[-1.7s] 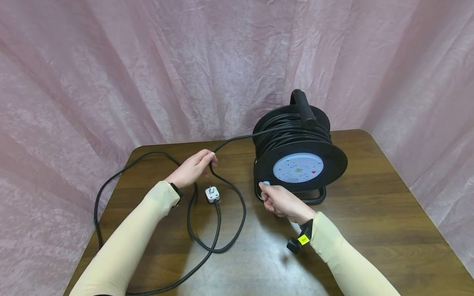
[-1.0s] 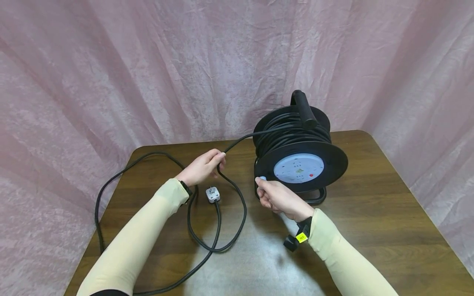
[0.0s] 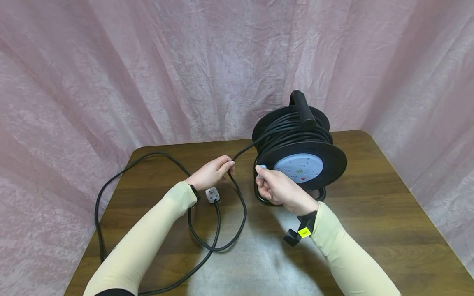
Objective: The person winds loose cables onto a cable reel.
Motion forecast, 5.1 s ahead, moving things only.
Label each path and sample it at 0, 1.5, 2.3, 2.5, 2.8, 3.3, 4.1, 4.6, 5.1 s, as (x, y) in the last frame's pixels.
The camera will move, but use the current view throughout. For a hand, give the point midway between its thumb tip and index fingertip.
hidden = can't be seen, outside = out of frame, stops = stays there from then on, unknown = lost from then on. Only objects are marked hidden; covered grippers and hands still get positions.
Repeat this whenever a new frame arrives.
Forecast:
black cable with white plug: (230, 174) (236, 182) (233, 184) (232, 183) (228, 182) (227, 182) (232, 184) (231, 186) (233, 182)
left hand: (231, 166) (238, 176) (232, 179) (232, 176) (231, 173) (229, 172) (235, 187) stops
right hand: (256, 178) (279, 161) (297, 158) (302, 158) (307, 158) (318, 159) (325, 162) (332, 168) (334, 175)

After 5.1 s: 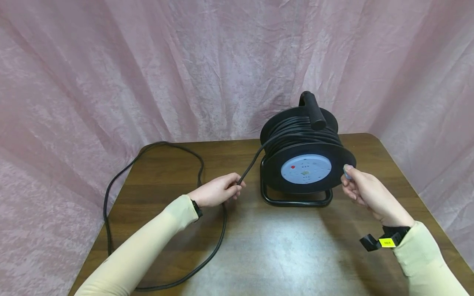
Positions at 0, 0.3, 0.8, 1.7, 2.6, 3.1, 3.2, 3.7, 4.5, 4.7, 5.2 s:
black cable with white plug: (240, 181) (238, 179) (235, 181) (226, 178) (225, 177) (226, 177) (226, 177) (231, 177) (236, 176) (234, 176) (232, 173)
left hand: (240, 188) (237, 185) (232, 184) (223, 181) (223, 179) (222, 178) (223, 179) (228, 179) (234, 177) (232, 178) (230, 174)
right hand: (342, 177) (338, 181) (332, 186) (323, 193) (308, 201) (301, 202) (299, 202) (291, 202) (282, 200) (279, 200) (272, 197)

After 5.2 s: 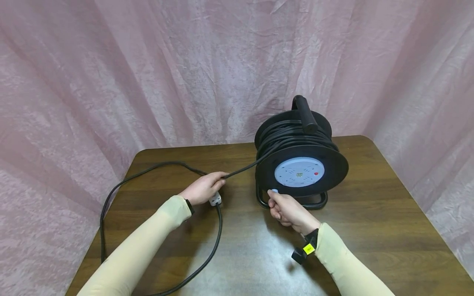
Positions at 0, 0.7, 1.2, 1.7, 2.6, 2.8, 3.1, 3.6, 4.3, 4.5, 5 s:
black cable with white plug: (227, 176) (225, 175) (224, 175) (225, 175) (224, 173) (223, 174) (223, 173) (222, 171) (220, 173) stops
left hand: (225, 178) (222, 177) (222, 177) (223, 176) (222, 175) (221, 176) (220, 176) (218, 175) (215, 175) stops
right hand: (267, 200) (258, 194) (255, 189) (255, 185) (262, 174) (264, 172) (269, 169) (276, 166) (285, 163) (286, 162) (291, 163)

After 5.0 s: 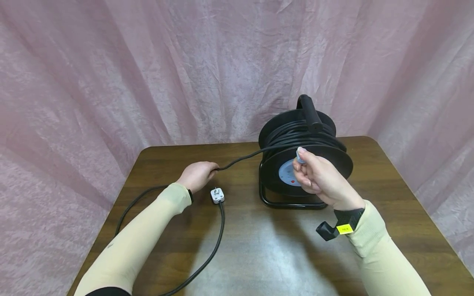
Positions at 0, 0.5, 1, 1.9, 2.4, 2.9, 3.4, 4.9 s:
right hand: (295, 162) (299, 162) (310, 162) (318, 164) (323, 166) (329, 167) (334, 170) (334, 186)

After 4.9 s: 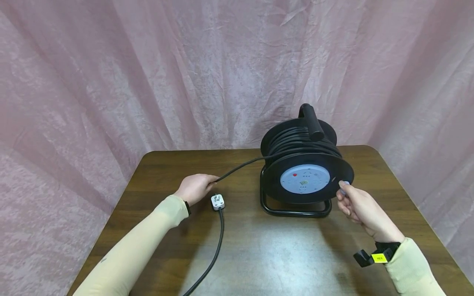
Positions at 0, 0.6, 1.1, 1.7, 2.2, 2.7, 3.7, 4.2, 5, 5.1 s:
right hand: (336, 193) (327, 199) (321, 204) (312, 207) (304, 209) (293, 209) (279, 207) (273, 203) (264, 198) (264, 197)

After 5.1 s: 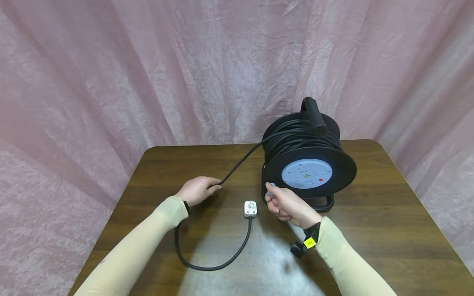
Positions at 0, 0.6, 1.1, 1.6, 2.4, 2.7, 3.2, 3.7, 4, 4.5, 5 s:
black cable with white plug: (221, 183) (225, 179) (225, 180) (225, 181) (224, 181) (224, 180) (205, 211) (209, 211) stops
right hand: (265, 193) (262, 188) (262, 184) (264, 179) (270, 174) (274, 172) (280, 169) (286, 167) (292, 165) (299, 164) (303, 164)

